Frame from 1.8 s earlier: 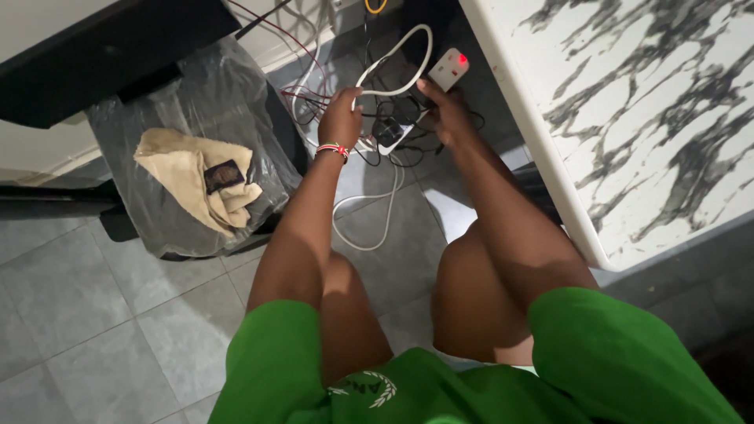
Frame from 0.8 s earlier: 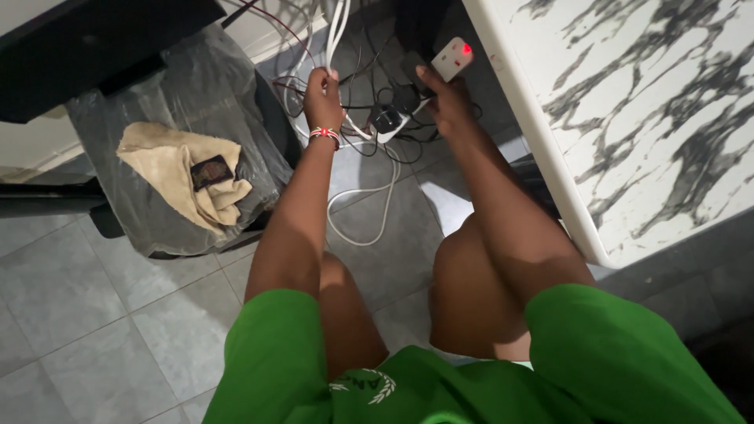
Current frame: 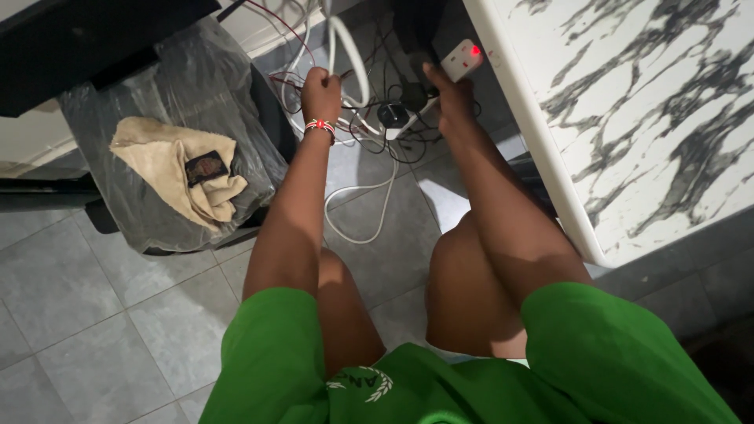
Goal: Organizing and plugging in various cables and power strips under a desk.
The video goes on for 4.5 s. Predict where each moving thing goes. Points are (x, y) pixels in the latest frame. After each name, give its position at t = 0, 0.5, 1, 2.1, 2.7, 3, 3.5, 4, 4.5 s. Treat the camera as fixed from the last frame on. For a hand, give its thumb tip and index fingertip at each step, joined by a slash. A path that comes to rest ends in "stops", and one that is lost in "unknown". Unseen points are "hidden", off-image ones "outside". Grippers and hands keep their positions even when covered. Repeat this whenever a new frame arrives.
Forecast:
white power strip: (429, 90) (435, 87) (437, 85) (430, 83) (432, 75) (428, 78) (423, 69) (418, 63) (417, 64)
thick white cable: (342, 61) (329, 92) (347, 98) (281, 87) (272, 51) (293, 40) (307, 25) (314, 29) (316, 36)
left hand: (338, 75)/(333, 78) (326, 67)/(329, 73) (352, 99)/(344, 59) (249, 51)/(248, 58) (252, 81)/(258, 74) (288, 57)/(289, 57) (307, 52)/(304, 34) (307, 62)/(307, 41) (308, 68)/(314, 55)
right hand: (426, 68)/(433, 67) (436, 60)/(447, 64) (438, 58)/(448, 65) (442, 51)/(444, 57) (450, 43)/(450, 50) (442, 45)/(442, 47) (427, 50)/(439, 35) (421, 50)/(430, 38) (418, 51)/(429, 35)

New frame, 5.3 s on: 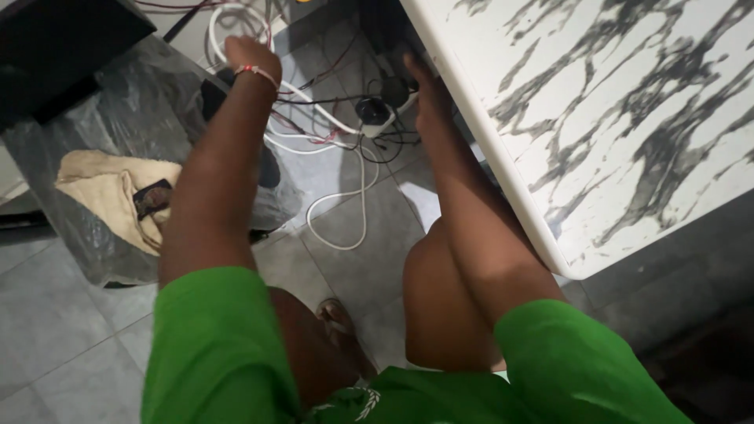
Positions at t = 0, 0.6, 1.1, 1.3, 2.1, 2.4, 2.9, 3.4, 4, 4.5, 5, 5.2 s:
white power strip: (405, 94) (399, 89) (393, 94) (394, 94) (394, 97) (392, 94) (394, 99) (394, 101) (387, 96) (385, 94) (395, 90) (401, 81)
thick white cable: (242, 33) (251, 35) (245, 52) (234, 49) (279, 57) (289, 63) (296, 70) (274, 72) (290, 157) (282, 164) (250, 185) (262, 198)
left hand: (264, 74)/(259, 65) (266, 82)/(275, 72) (248, 83)/(247, 68) (243, 81)/(245, 65) (245, 68)/(246, 63) (293, 94)/(292, 91) (297, 97)/(292, 83) (276, 81)/(271, 78) (277, 146)/(277, 151) (284, 196)/(271, 188) (234, 197)/(224, 197) (268, 228)/(248, 229)
right hand: (408, 60)/(423, 49) (403, 58)/(419, 49) (400, 61)/(421, 52) (402, 60)/(424, 54) (401, 63)/(418, 59) (394, 66)/(419, 53) (394, 69)/(413, 57) (395, 69)/(420, 60) (391, 68)/(418, 55) (390, 64)/(418, 50) (411, 55)/(414, 57) (423, 51)/(424, 49)

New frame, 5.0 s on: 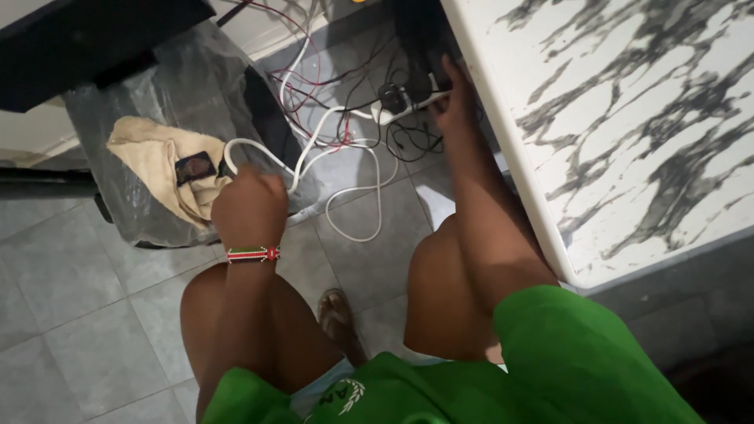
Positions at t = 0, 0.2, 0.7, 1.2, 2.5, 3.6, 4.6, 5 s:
white power strip: (428, 94) (435, 86) (443, 84) (437, 84) (427, 89) (418, 92) (411, 84) (409, 92)
thick white cable: (283, 168) (291, 184) (343, 213) (354, 233) (330, 199) (326, 173) stops
thin black cable: (411, 140) (411, 140) (411, 140) (411, 140) (411, 140) hidden (413, 188) (406, 197)
left hand: (271, 176)/(260, 176) (299, 211)/(279, 210) (350, 243)/(363, 262) (346, 302)/(346, 291) (374, 214)/(369, 204) (465, 148)/(470, 137) (401, 183)/(435, 203) (397, 185)/(432, 193)
right hand: (449, 61)/(450, 65) (462, 59)/(461, 58) (472, 59)/(462, 58) (466, 55)/(459, 52) (444, 65)/(441, 68) (434, 64)/(424, 70) (433, 62)/(427, 68) (429, 68)/(423, 76)

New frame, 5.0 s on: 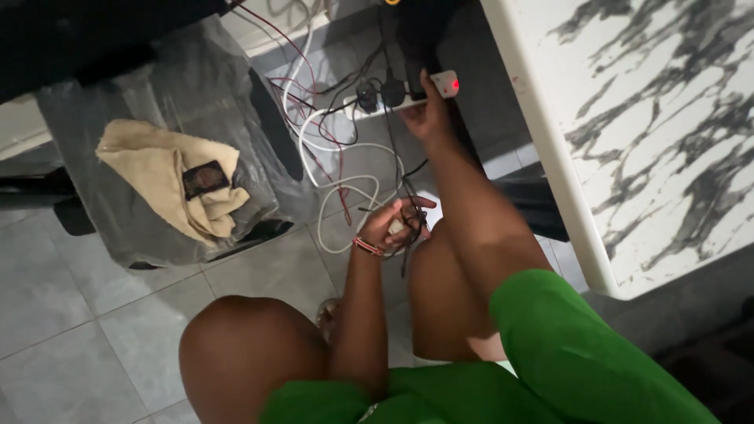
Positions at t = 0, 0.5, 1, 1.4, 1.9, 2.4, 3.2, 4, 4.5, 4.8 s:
white power strip: (402, 95) (397, 98) (393, 110) (396, 111) (393, 110) (392, 112) (400, 105) stops
thin black cable: (411, 214) (409, 216) (405, 206) (403, 204) (402, 202) (396, 204) (396, 200) (401, 181) stops
beige cloth with dark label: (176, 178) (176, 178) (176, 178) (176, 178) (176, 178) (176, 178) (176, 178) (176, 178) (194, 205) (204, 218)
left hand: (395, 197)/(430, 205) (394, 191)/(417, 190) (389, 190)/(406, 185) (390, 189)/(398, 180) (394, 188)/(400, 181) (392, 188)/(397, 187) (396, 184)/(403, 186) (397, 151)/(386, 130) (194, 180)/(149, 203) (188, 178)/(167, 175)
right hand: (424, 72)/(417, 79) (414, 83)/(413, 84) (410, 93)/(405, 96) (416, 92)/(412, 94) (417, 90)/(410, 96) (416, 93)/(409, 96) (419, 92)/(408, 98) (408, 130)/(409, 133) (407, 138)/(407, 139) (402, 144)/(403, 149)

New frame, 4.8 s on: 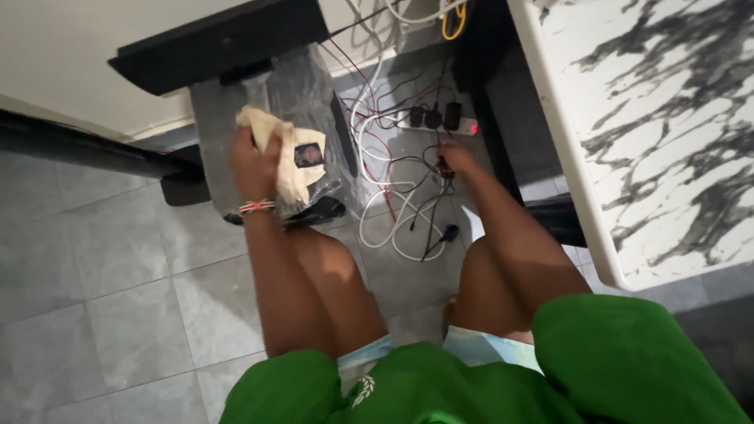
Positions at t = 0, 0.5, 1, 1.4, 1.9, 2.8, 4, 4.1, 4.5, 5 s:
thin black cable: (429, 177) (431, 182) (433, 168) (430, 147) (439, 144) (418, 167) (405, 209) (404, 205) (413, 192) (406, 164)
beige cloth with dark label: (286, 154) (391, 112) (414, 142) (420, 140) (429, 146) (416, 146) (401, 186) (398, 179) (395, 175) (395, 162)
left hand: (275, 133)/(259, 131) (365, 103)/(370, 104) (407, 112)/(415, 118) (415, 117)/(424, 118) (436, 119)/(444, 125) (425, 140)/(414, 142) (407, 194)/(397, 190) (403, 185)/(392, 182) (402, 169)/(395, 172) (389, 141)/(387, 149)
right hand: (436, 150)/(436, 155) (430, 143)/(428, 138) (430, 143)/(429, 134) (435, 140)/(436, 133) (435, 137)/(435, 136) (417, 121)/(411, 128) (437, 119)/(432, 121) (443, 124)/(434, 131) (423, 179)/(415, 176) (424, 176)/(425, 173)

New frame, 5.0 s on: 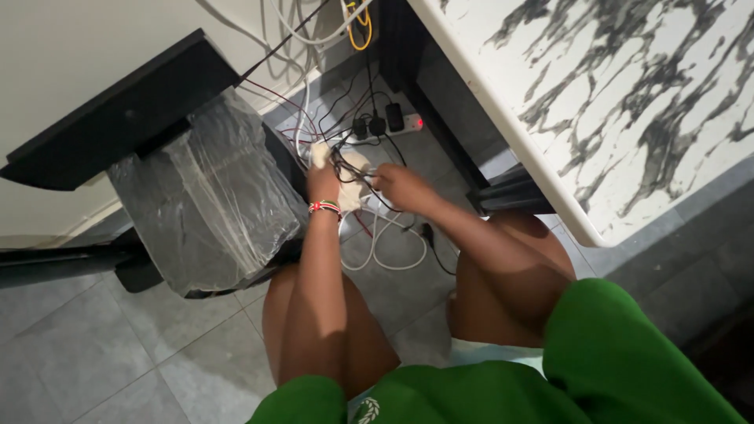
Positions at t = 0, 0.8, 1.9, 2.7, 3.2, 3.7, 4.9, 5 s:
thin black cable: (356, 174) (367, 178) (374, 174) (376, 168) (389, 144) (375, 165) (402, 150) (406, 157)
beige cloth with dark label: (343, 177) (359, 176) (364, 154) (364, 154) (333, 164) (349, 162) (395, 166) (393, 168)
left hand: (333, 156)/(334, 164) (350, 148)/(359, 151) (375, 161)/(370, 154) (371, 152)/(362, 137) (333, 139)/(331, 137) (353, 145)/(351, 141) (401, 177)/(397, 155) (396, 177)/(395, 158)
right hand: (375, 182)/(376, 178) (364, 177)/(355, 178) (373, 129)/(367, 129) (371, 134)/(357, 136) (422, 105)/(407, 113) (388, 120)/(380, 135) (407, 101)/(401, 117) (408, 110)/(402, 130)

